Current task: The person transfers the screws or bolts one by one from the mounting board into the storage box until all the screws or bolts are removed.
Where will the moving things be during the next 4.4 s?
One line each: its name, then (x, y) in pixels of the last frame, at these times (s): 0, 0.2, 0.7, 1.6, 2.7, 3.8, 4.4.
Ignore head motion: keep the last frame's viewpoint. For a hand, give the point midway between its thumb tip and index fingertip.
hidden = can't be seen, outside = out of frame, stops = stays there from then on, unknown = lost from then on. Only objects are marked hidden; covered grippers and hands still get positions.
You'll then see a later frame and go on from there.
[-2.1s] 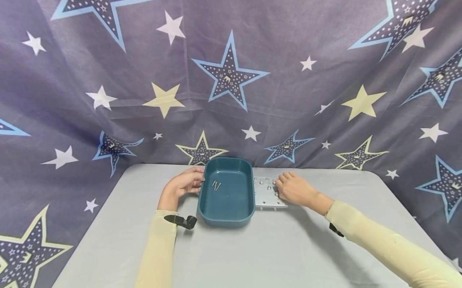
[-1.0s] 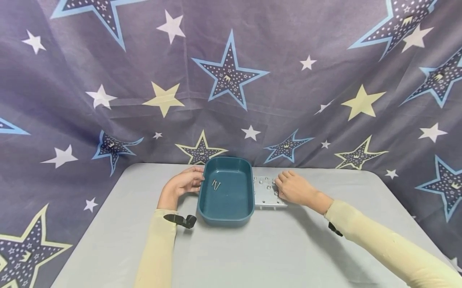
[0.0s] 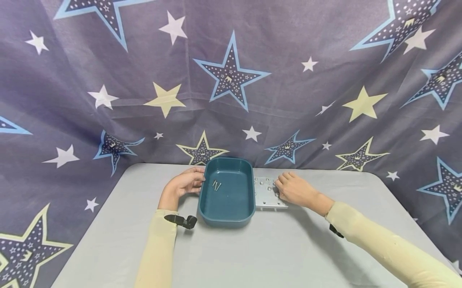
small metal screw: (275, 186) (275, 185) (276, 185) (277, 185) (280, 184) (268, 175) (255, 170)
right hand: (273, 187) (273, 187) (274, 187) (275, 186) (278, 184) (268, 171) (254, 167)

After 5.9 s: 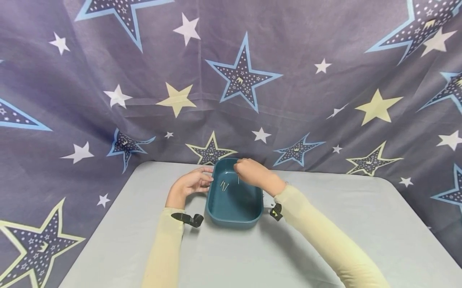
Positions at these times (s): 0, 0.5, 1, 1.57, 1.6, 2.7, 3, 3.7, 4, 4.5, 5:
small metal screw: (238, 179) (236, 183) (232, 185) (230, 189) stops
right hand: (232, 173) (231, 177) (226, 177) (225, 181) (225, 181) (224, 181) (225, 180) (224, 181) (225, 176) (242, 172) (261, 175)

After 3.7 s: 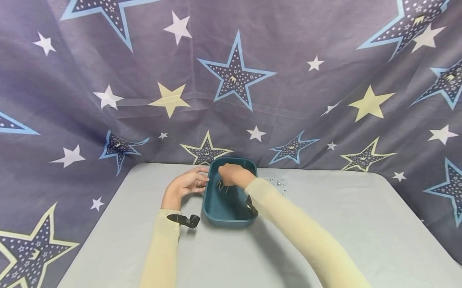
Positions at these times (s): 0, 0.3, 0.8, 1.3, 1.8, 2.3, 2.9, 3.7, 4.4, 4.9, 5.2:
right hand: (220, 181) (221, 176) (237, 171) (256, 173) (264, 181) (265, 187) stops

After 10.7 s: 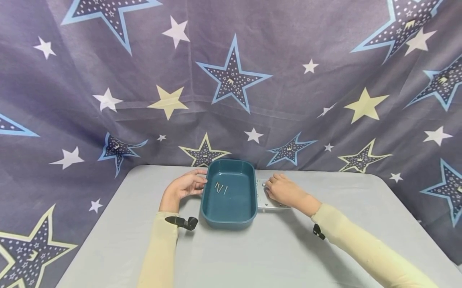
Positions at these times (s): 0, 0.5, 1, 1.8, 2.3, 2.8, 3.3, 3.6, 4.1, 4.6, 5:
small metal screw: (267, 186) (268, 186) (268, 186) (267, 185) (268, 184) (269, 181) (266, 174) (263, 170) (250, 165) (240, 168) (235, 170)
right hand: (262, 188) (262, 189) (262, 187) (264, 187) (265, 186) (265, 182) (262, 173) (259, 169) (247, 163) (235, 164) (232, 166)

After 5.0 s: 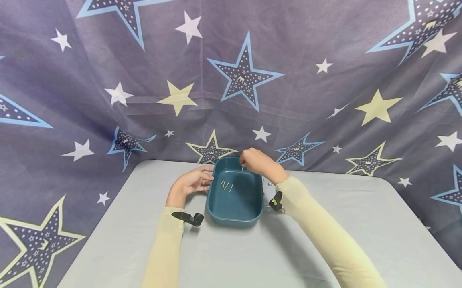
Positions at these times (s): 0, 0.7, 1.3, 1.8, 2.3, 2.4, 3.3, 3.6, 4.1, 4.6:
small metal screw: (243, 169) (236, 179) (237, 186) (236, 188) (237, 189) (237, 189) (232, 189) stops
right hand: (240, 164) (233, 173) (234, 182) (234, 183) (233, 184) (232, 184) (233, 177) (242, 171) (260, 170) (275, 174)

